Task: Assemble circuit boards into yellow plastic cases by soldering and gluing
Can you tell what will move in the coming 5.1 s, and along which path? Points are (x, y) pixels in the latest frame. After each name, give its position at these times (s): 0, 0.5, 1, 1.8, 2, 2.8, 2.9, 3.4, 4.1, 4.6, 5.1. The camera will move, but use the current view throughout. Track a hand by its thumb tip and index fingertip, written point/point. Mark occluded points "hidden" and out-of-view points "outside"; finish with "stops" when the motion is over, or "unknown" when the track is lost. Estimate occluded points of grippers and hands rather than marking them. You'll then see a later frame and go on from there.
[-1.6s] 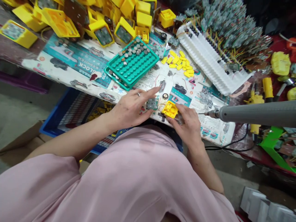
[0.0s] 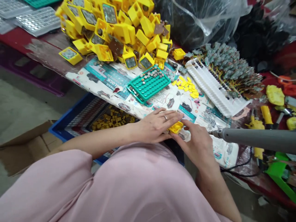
yellow plastic case: (176, 128) (143, 104) (123, 95) (123, 99) (125, 105) (113, 93) (114, 93) (123, 93) (122, 95) (118, 95) (128, 95)
small wired circuit board: hidden (137, 122) (120, 117) hidden hidden hidden hidden hidden hidden hidden hidden
left hand: (171, 135)/(183, 116) (145, 100)/(153, 97) (118, 89)/(132, 94) (117, 104)/(129, 86) (126, 117)/(126, 94) (115, 97)/(113, 84) (116, 96)/(114, 84) (125, 97)/(121, 86) (125, 98)/(122, 89) (121, 98)/(117, 87) (135, 98)/(129, 89)
right hand: (173, 134)/(180, 122) (161, 92)/(160, 91) (145, 84)/(145, 83) (136, 101)/(135, 98) (136, 105)/(134, 104) (144, 82)/(143, 82) (144, 81)/(145, 82) (135, 91)/(133, 88) (131, 97)/(127, 95) (141, 74)/(142, 76) (137, 99)/(131, 97)

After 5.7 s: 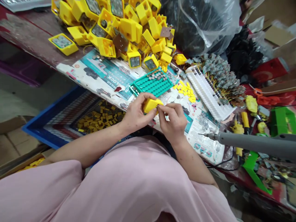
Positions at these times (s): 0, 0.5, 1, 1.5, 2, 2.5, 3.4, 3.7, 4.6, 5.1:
yellow plastic case: (152, 105) (158, 109) (157, 105) (158, 105) (163, 111) (162, 111) (165, 111) (165, 112) (165, 111) (163, 108)
small wired circuit board: hidden hidden (153, 118) (167, 113) (171, 117) (172, 117) (169, 120) (168, 122) (176, 118) (174, 116)
left hand: (157, 111)/(154, 100) (167, 110)/(157, 99) (162, 103)/(156, 94) (163, 104)/(157, 95) (170, 110)/(161, 101) (168, 111)/(160, 102) (172, 111)/(163, 102) (174, 112)/(163, 102) (173, 111)/(162, 101) (170, 108)/(160, 99)
right hand: (160, 109)/(159, 108) (180, 109)/(176, 108) (147, 122)/(148, 113) (178, 120)/(168, 112) (179, 120)/(172, 113) (180, 121)/(174, 113) (173, 125)/(172, 113) (176, 122)/(172, 113) (185, 117)/(178, 111) (181, 121)/(175, 111)

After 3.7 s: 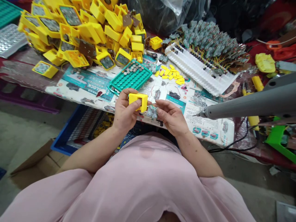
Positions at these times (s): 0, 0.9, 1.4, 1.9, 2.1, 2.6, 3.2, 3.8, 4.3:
yellow plastic case: (138, 102) (141, 101) (139, 99) (141, 100) (137, 101) (139, 103) (144, 99) (140, 105) (154, 104)
small wired circuit board: (152, 112) (159, 106) (157, 105) (157, 107) (155, 108) (156, 109) (158, 106) (164, 110) (163, 115)
left hand: (145, 100)/(135, 93) (147, 99)/(137, 92) (143, 97)/(135, 91) (145, 99)/(138, 92) (141, 99)/(135, 93) (142, 101)/(137, 94) (147, 96)/(141, 91) (149, 104)/(142, 95) (158, 106)/(159, 100)
right hand: (155, 110)/(155, 102) (163, 102)/(160, 98) (162, 108)/(157, 100) (157, 112)/(157, 98) (155, 115)/(155, 104) (158, 112)/(158, 104) (160, 108)/(164, 99) (169, 110)/(168, 104) (170, 107)/(168, 105)

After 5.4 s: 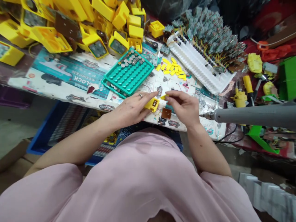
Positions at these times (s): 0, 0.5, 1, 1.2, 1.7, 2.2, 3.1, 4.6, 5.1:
yellow plastic case: (152, 104) (152, 106) (152, 106) (152, 104) (152, 104) (152, 103) (145, 94) stops
small wired circuit board: (166, 113) (166, 113) (166, 113) (166, 113) (166, 113) (154, 121) hidden (156, 112) (156, 112)
small yellow battery cover: (163, 97) (159, 100) (154, 103) (154, 101) (155, 105) hidden hidden hidden hidden
spare circuit board with yellow wires: hidden hidden hidden hidden hidden hidden hidden (260, 144) (234, 160)
left hand: (149, 108)/(157, 93) (154, 112)/(156, 95) (153, 111)/(157, 94) (153, 112)/(155, 94) (153, 112)/(156, 101) (160, 104)/(149, 99) unknown
right hand: (166, 96)/(163, 93) (159, 110)/(155, 109) (151, 118)/(151, 107) (151, 118)/(151, 106) (161, 128)/(162, 121) (173, 117)/(171, 113) (251, 126)/(255, 124) (260, 146)/(253, 141) (229, 162)/(230, 153)

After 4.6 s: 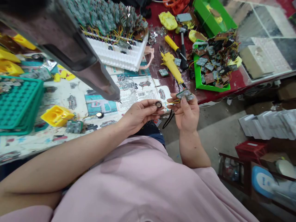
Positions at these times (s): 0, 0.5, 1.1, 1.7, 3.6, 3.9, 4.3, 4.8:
spare circuit board with yellow wires: (185, 96) (162, 129) (71, 137) hidden hidden (118, 121) (119, 122) hidden
small round black buzzer: (159, 105) (141, 111) (81, 106) hidden (136, 111) stops
yellow soldering iron: (173, 67) (173, 67) (173, 67) (183, 74) hidden (212, 114) (205, 117) (205, 123)
left hand: (159, 108)/(159, 103) (147, 112)/(143, 112) (91, 112)/(90, 109) (131, 112)/(136, 112) (127, 115)/(125, 107) (107, 111)/(118, 108) (118, 110)/(121, 109) (131, 115)/(129, 120)
right hand: (182, 99)/(182, 96) (158, 134)/(156, 125) (162, 85)/(162, 83) (184, 87)/(188, 80) unknown

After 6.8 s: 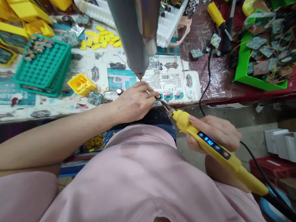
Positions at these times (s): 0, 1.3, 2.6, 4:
small round black buzzer: (158, 96) hidden (119, 83) (115, 83)
yellow soldering iron: (213, 147) (279, 145) (186, 132) (144, 125)
left hand: (154, 103)/(149, 106) (175, 99)/(168, 101) (117, 89)/(115, 79) (114, 90)/(115, 94)
right hand: (187, 130)/(189, 118) (277, 134)/(291, 117) (168, 124)/(175, 104) (134, 112)/(126, 99)

